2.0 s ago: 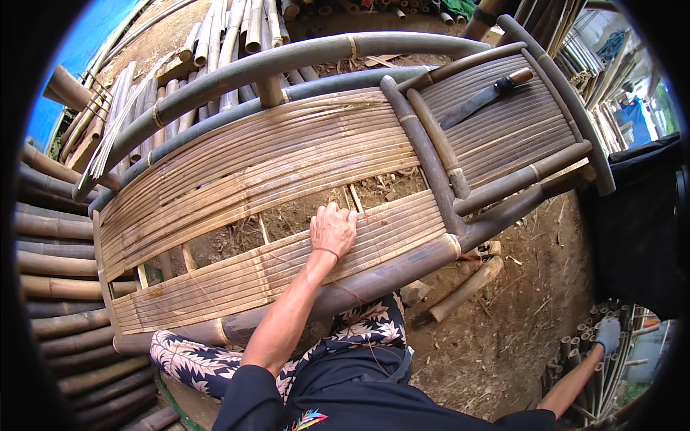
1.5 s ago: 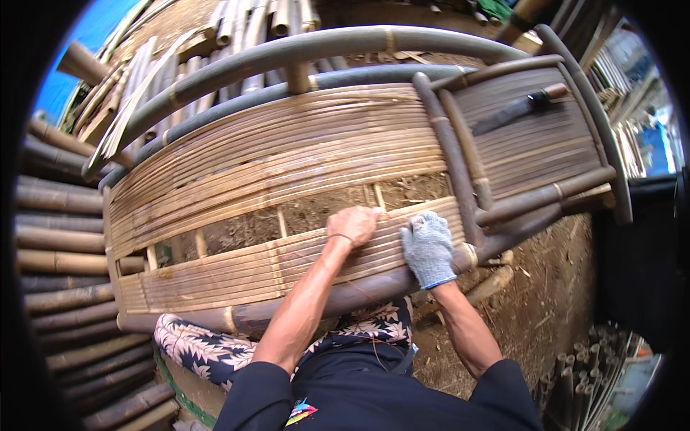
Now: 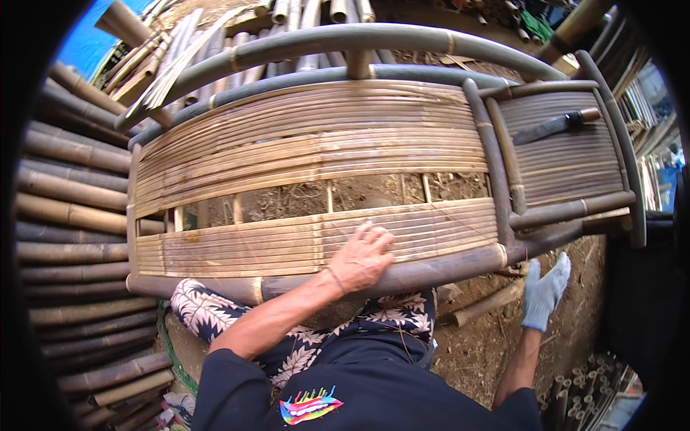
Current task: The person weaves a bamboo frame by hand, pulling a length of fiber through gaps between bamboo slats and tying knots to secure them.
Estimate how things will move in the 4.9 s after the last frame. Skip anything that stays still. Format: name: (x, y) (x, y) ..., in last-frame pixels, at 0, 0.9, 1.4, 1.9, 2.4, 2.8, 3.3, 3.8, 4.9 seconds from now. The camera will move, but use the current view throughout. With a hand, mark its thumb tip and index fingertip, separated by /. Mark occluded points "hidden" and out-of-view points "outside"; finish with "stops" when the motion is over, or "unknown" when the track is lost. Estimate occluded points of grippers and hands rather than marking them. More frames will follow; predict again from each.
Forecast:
thin reddish-brown fiber strand: (404, 275) (336, 214) (421, 261) (457, 274) (354, 222) (331, 195) (361, 245) hidden (356, 238)
long thin bamboo slat: hidden hidden hidden hidden hidden hidden (288, 185) (297, 184) (307, 209)
left hand: (388, 263)/(394, 257) (325, 210)/(321, 210) (324, 201)/(322, 197) (324, 212)/(317, 220) (331, 214)/(327, 216) (333, 215)/(332, 218) (329, 214)/(329, 218) (293, 182)/(294, 180) (325, 209)/(315, 184)
right hand: (527, 262)/(553, 251) (343, 211)/(344, 208) (526, 301)/(518, 300) (603, 314)/(607, 316) (355, 242)/(370, 233) (387, 151)/(379, 180) (387, 282)/(388, 276) (436, 184)/(435, 180) (443, 190)/(444, 193)

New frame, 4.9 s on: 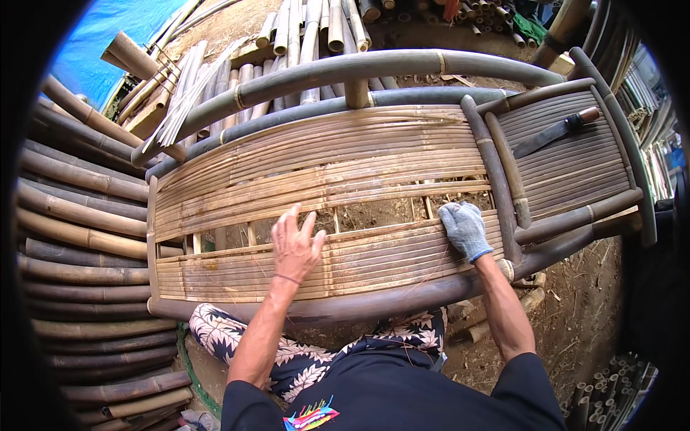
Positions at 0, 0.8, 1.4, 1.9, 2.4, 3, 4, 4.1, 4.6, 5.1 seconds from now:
thin reddish-brown fiber strand: (361, 264) (345, 233) (324, 227) (425, 284) (449, 280) (432, 270) (299, 228) (325, 224) (355, 262) (405, 302)
left hand: (329, 238)/(319, 215) (331, 226)/(322, 237) (320, 223)/(324, 226) (327, 228)/(328, 234) (333, 235)/(328, 244) (332, 233)/(336, 235) (334, 231)/(331, 244) (334, 231)/(331, 245) (337, 237)/(332, 246) (438, 246)/(451, 238)
right hand: (443, 210)/(445, 213) (363, 218)/(371, 221) (341, 231)/(345, 223) (547, 332)/(543, 333) (583, 305)/(586, 295) (588, 276)/(600, 261) (347, 210)/(350, 223) (363, 208)/(380, 220) (391, 297)/(391, 291) (491, 351)/(496, 350)

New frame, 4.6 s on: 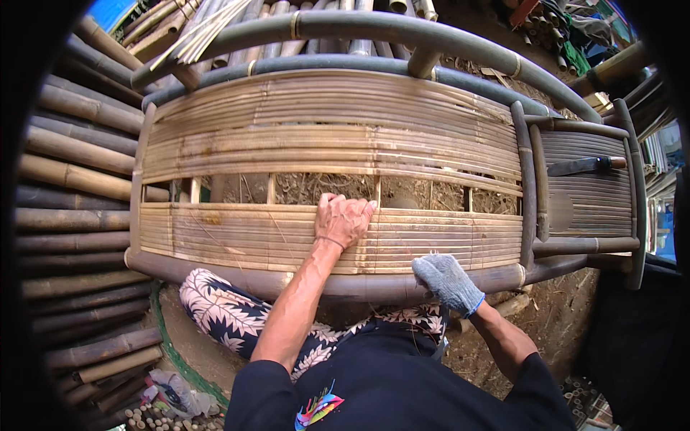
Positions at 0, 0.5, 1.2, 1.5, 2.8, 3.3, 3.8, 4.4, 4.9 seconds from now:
thin reddish-brown fiber strand: (474, 235) (474, 235) (480, 211) (448, 208) (489, 222) (486, 249) (547, 293) (484, 212) (504, 266)
thin reddish-brown fiber strand: (399, 239) (441, 290) stops
left hand: (373, 207)/(362, 214) (471, 239)/(484, 233) (439, 189)/(432, 194) (444, 199)/(435, 195) (451, 202)/(450, 191) (462, 221)/(463, 217) (465, 216)/(462, 215) (488, 199)/(482, 196) (553, 214)/(548, 202)
right hand: (422, 281)/(424, 276) (485, 347)/(488, 346) (537, 210)/(536, 214) (456, 201)/(452, 200) (525, 264)/(519, 254) (503, 294)/(501, 292) (610, 355)/(629, 338) (486, 234)/(497, 211) (467, 309)/(474, 276)

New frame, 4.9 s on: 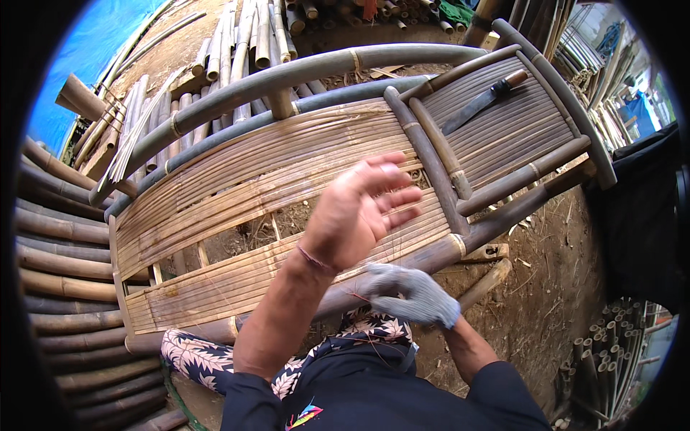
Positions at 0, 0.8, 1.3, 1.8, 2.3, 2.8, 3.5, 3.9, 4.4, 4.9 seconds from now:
thin reddish-brown fiber strand: (394, 246) (483, 292) (413, 238) (389, 217) (391, 230) (388, 225) stops
thin reddish-brown fiber strand: hidden hidden hidden hidden hidden (250, 324) (246, 241) (238, 250) (203, 257) (231, 271)
left hand: (384, 171)/(397, 162) (446, 288)/(446, 290) (414, 270)/(412, 255) (366, 222)/(357, 217) (378, 231)/(360, 216) (244, 296)/(256, 285) (189, 255)/(194, 261) (221, 253)/(223, 249) (190, 260)/(194, 261) (205, 245)/(205, 239)
right hand: (384, 301)/(382, 267) (612, 294)/(612, 296) (423, 205)/(422, 211) (406, 210)/(425, 222) (426, 254)/(426, 250) (535, 265)/(552, 248) (298, 217)/(307, 225) (238, 249)/(242, 248) (195, 271)/(192, 259) (241, 309)/(244, 316)

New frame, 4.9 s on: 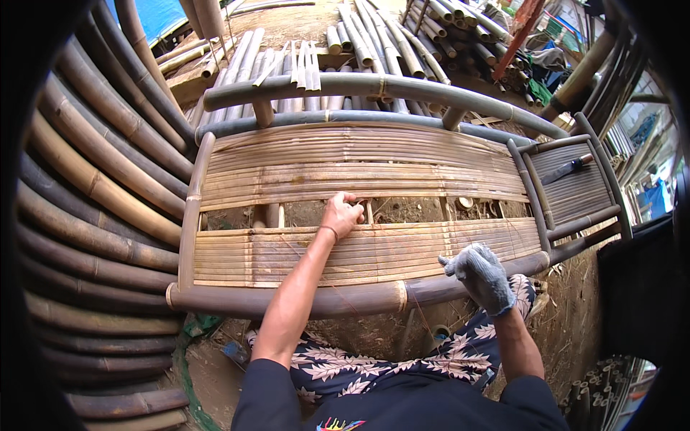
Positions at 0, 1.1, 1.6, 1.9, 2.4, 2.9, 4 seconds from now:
thin reddish-brown fiber strand: (404, 237) (497, 290) (391, 238) (382, 246) (389, 255) (402, 247) hidden
thin reddish-brown fiber strand: (340, 293) (340, 293) (340, 293) (340, 293) (340, 293) (340, 293) (294, 209)
left hand: (362, 207)/(358, 202) (367, 226)/(361, 227) (369, 232)/(361, 241) (370, 233)/(367, 233) (370, 235)/(368, 240) (350, 238)/(359, 229) (274, 195)/(271, 201)
right hand: (459, 262)/(458, 269) (626, 336)/(627, 343) (404, 253)/(422, 234) (401, 253)/(406, 262) (409, 274)/(412, 275) (449, 265)/(446, 264) (309, 232)/(313, 221)

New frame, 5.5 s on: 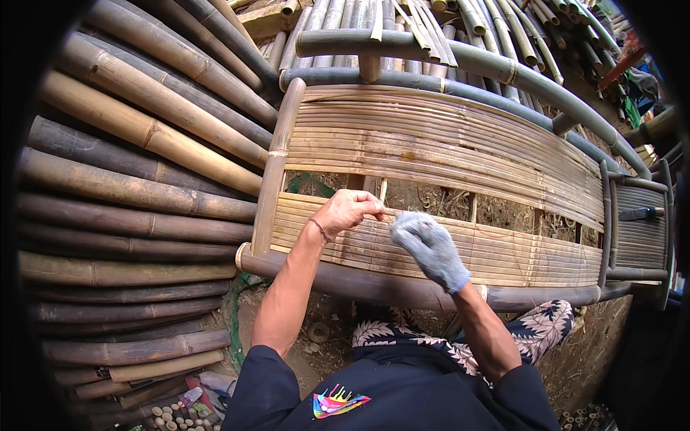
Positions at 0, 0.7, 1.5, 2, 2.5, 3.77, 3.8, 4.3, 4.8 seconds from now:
thin reddish-brown fiber strand: (390, 214) (491, 274) (400, 197) (398, 233) (401, 256) (401, 256) (401, 256) (391, 229) (429, 199)
long thin bamboo slat: hidden hidden hidden (511, 195) (511, 195) (525, 225) (520, 223) stops
left hand: (379, 206)/(378, 216) (375, 207)/(368, 213) (379, 209)/(375, 209) (380, 210)/(377, 211) (319, 195)/(313, 206) (352, 197)/(345, 196) (350, 197)/(343, 197) (351, 204)/(359, 189) (345, 172)/(356, 166)
right hand: (400, 241)/(396, 233) (624, 326)/(630, 321) (405, 192)/(405, 195) (385, 266)/(396, 261) (410, 281)/(417, 282) (470, 213)/(478, 215) (468, 212)/(476, 216) (409, 240)/(422, 230) (504, 226)/(499, 230)

